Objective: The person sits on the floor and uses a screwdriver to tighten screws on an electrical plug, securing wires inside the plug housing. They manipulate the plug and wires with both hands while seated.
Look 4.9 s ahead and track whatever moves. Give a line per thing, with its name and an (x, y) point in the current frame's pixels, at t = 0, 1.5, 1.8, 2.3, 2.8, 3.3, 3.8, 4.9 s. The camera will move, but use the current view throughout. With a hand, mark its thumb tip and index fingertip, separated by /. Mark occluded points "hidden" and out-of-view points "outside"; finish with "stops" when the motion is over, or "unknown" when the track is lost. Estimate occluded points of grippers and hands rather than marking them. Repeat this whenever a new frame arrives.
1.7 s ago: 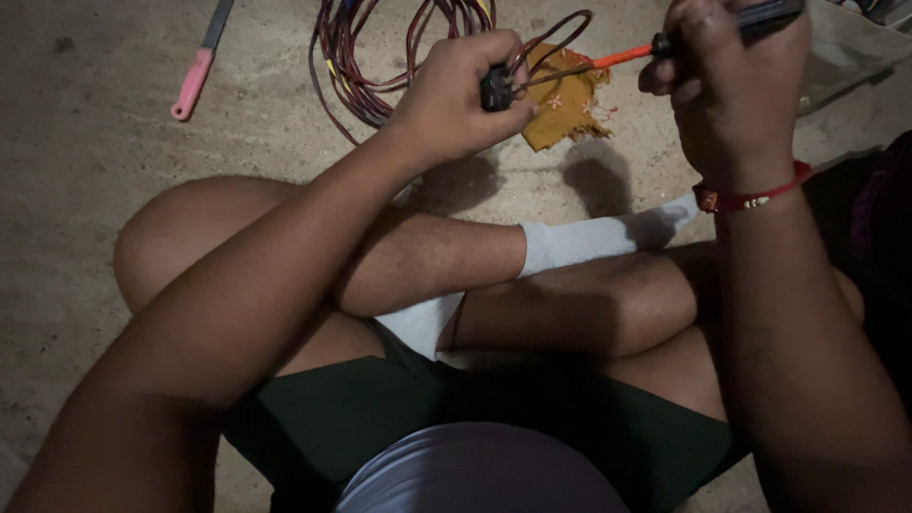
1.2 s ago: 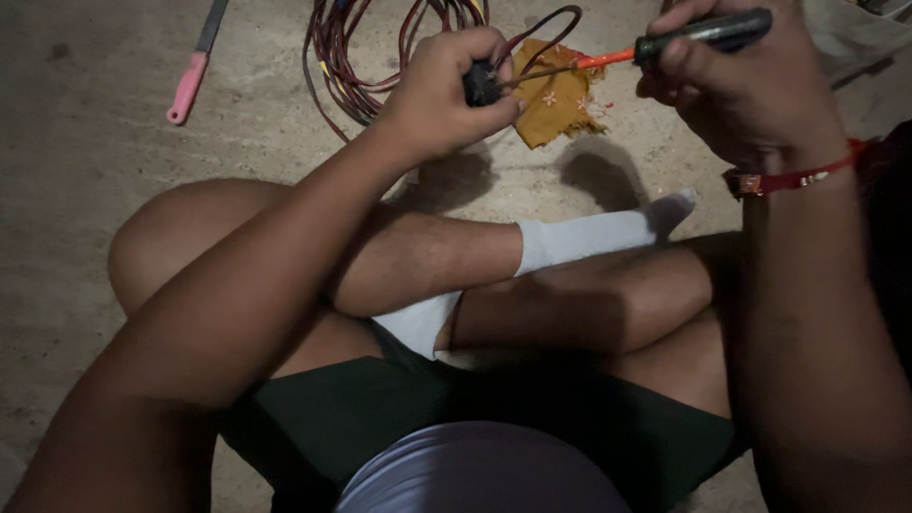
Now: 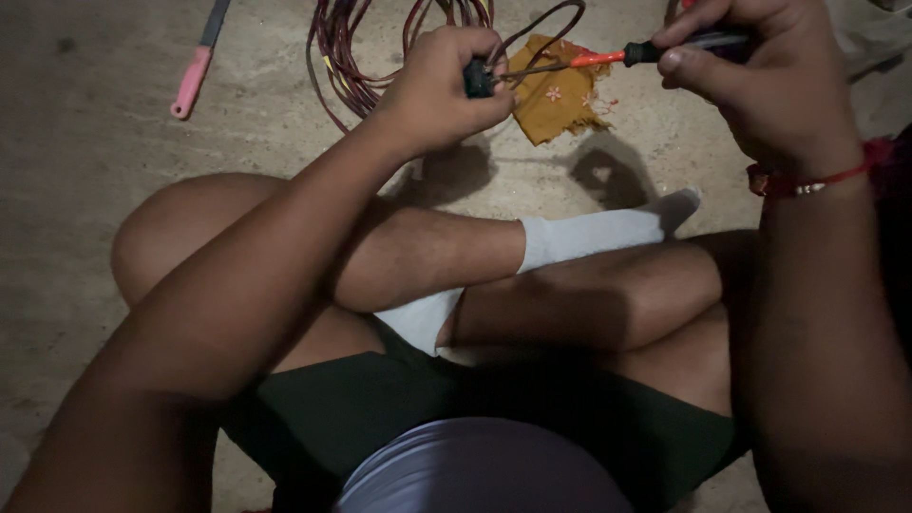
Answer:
right hand: (663, 59)/(666, 45) (703, 21)/(706, 32) (695, 19)/(693, 36) (673, 42)/(680, 39) (690, 27)/(680, 31) (686, 27)/(680, 39) (669, 39)/(668, 35) (673, 63)/(684, 34)

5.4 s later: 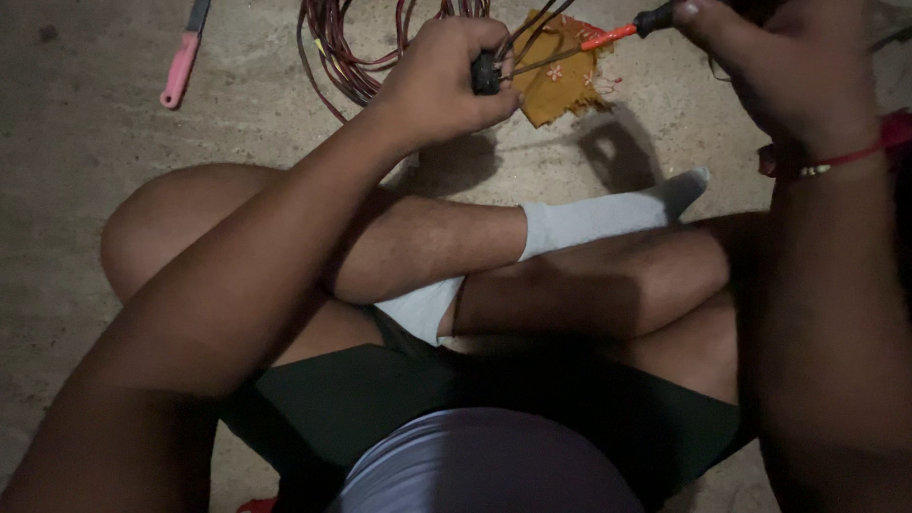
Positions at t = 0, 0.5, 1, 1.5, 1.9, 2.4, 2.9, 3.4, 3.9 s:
black plug-like socket with brass collar: (486, 73) (489, 72) (500, 102) (534, 49) (533, 47) (526, 40) (512, 31) (506, 28) (505, 26)
orange and black screwdriver: (640, 24) (713, 51) (577, 105) (622, 58) (669, 43) (684, 64) (765, 6) (735, 5) (727, 7)
coiled maroon electrical cable: (356, 46) (359, 45) (382, 47) (366, 48) (364, 46) (364, 40) (347, 42) (346, 49) (342, 50)
left hand: (511, 101)/(492, 78) (515, 107)/(522, 56) (514, 139)/(549, 83) (538, 76)/(546, 36) (535, 69)/(544, 20) (535, 76)/(530, 21) (533, 64)/(522, 16) (529, 60)/(532, 18) (529, 58)/(534, 11)
right hand: (689, 9)/(697, 4) outside (535, 104)/(536, 89) (576, 53)/(582, 50) (609, 57)/(613, 49) (639, 55)/(606, 47) outside outside/(745, 6) outside/(779, 7)

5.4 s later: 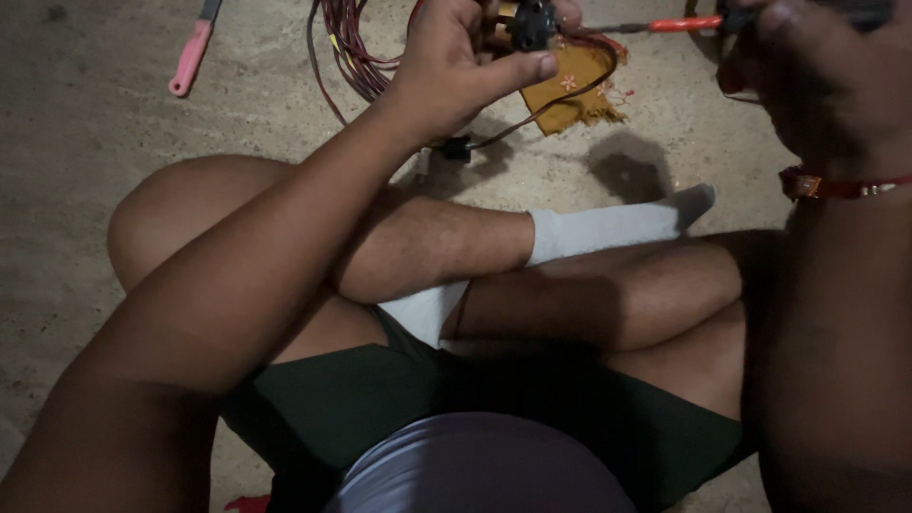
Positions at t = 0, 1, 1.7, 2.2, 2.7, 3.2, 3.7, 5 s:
black plug-like socket with brass collar: (529, 26) (519, 7) (521, 7) (520, 7) (520, 8) (524, 11) (520, 16) (517, 25)
orange and black screwdriver: (724, 21) (707, 39) (696, 51) (697, 49) (696, 45) (687, 43) (688, 43) (675, 55)
left hand: (550, 63)/(556, 14) (541, 39)/outside (544, 40)/(542, 8) (542, 39)/(542, 9) (538, 37)/(539, 8) (538, 41)/(531, 16) (539, 45)/(532, 13) (537, 59)/(543, 4)
right hand: (785, 23)/(767, 38) (730, 45)/(712, 32) (718, 52)/(692, 42) (719, 52)/(691, 39) (704, 57)/(691, 35) (679, 68)/(695, 40) (697, 61)/(709, 40) (693, 79)/(703, 64)

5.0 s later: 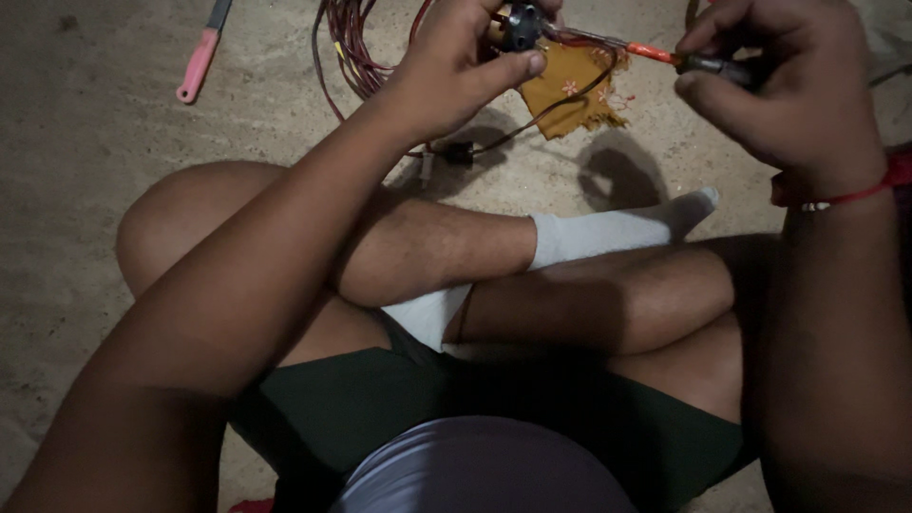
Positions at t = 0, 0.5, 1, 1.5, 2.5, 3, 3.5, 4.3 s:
black plug-like socket with brass collar: (519, 29) (517, 37) (520, 38) (521, 38) (537, 52) (538, 37) outside outside
orange and black screwdriver: (675, 60) (675, 64) (679, 65) (682, 68) (727, 27) (638, 48) (638, 59) (580, 95)
coiled maroon electrical cable: (368, 46) (369, 45) (368, 44) (368, 43) (376, 44) (384, 41) (378, 35) outside
left hand: (538, 62)/(544, 8) (536, 70)/(536, 17) (538, 76)/(539, 28) (540, 75)/(541, 27) (545, 88)/(555, 30) (561, 72)/(563, 23) outside (527, 1)/outside
right hand: (693, 83)/(703, 69) (684, 86)/(696, 54) (684, 82)/(690, 58) (707, 57)/(684, 67) (649, 50)/(652, 32) (593, 67)/(602, 65) (596, 77)/(595, 76) (579, 114)/(580, 81)

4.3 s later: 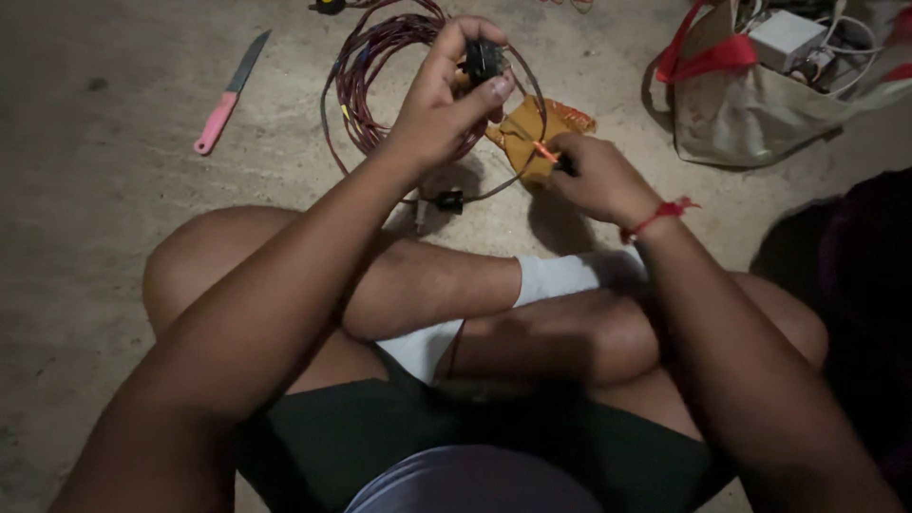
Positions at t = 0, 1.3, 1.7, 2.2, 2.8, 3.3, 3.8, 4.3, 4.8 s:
black plug-like socket with brass collar: (482, 61) (522, 45) (532, 106) (518, 120) (543, 71) (556, 69) (533, 96) (528, 103) (514, 89)
orange and black screwdriver: (553, 158) (510, 159) stops
left hand: (508, 87)/(496, 42) (557, 86)/(544, 17) (571, 143)/(559, 77) (538, 161)/(528, 63) (541, 103)/(515, 42) (542, 103)/(532, 63) (524, 118)/(523, 93) (522, 124)/(517, 112) (507, 99)/(507, 95)
right hand: (553, 173)/(553, 147) (619, 474)/(609, 459) (624, 509)/(613, 486) (645, 509)/(640, 489) (560, 113)/(561, 100) (576, 101)/(584, 90) (561, 118)/(558, 116) (555, 119)/(550, 136) (559, 100)/(562, 84)

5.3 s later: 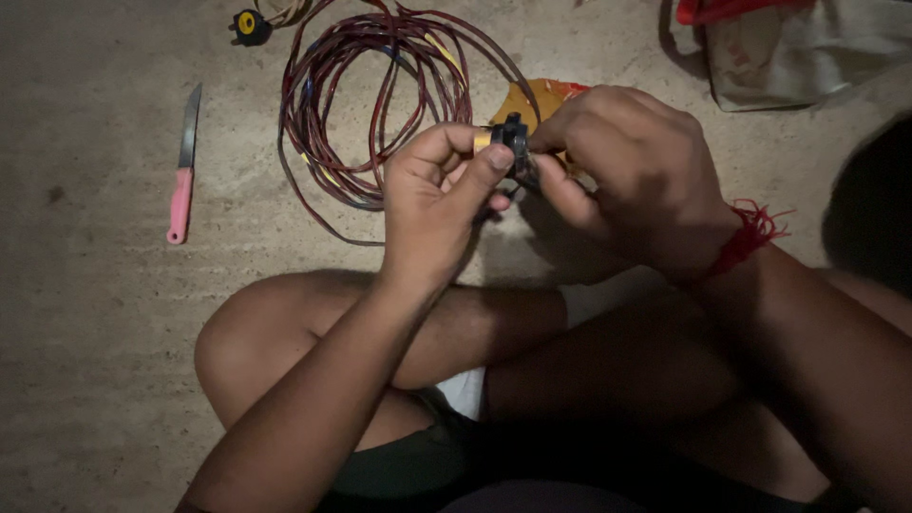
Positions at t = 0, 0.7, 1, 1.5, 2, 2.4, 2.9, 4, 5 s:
right hand: (527, 159)/(532, 134) (543, 167)/(557, 153) (534, 160)/(544, 140) (545, 158)/(558, 140) (534, 157)/(556, 153) (542, 167)/(559, 152) (537, 168)/(558, 154) (534, 162)/(558, 141) (549, 159)/(551, 150)

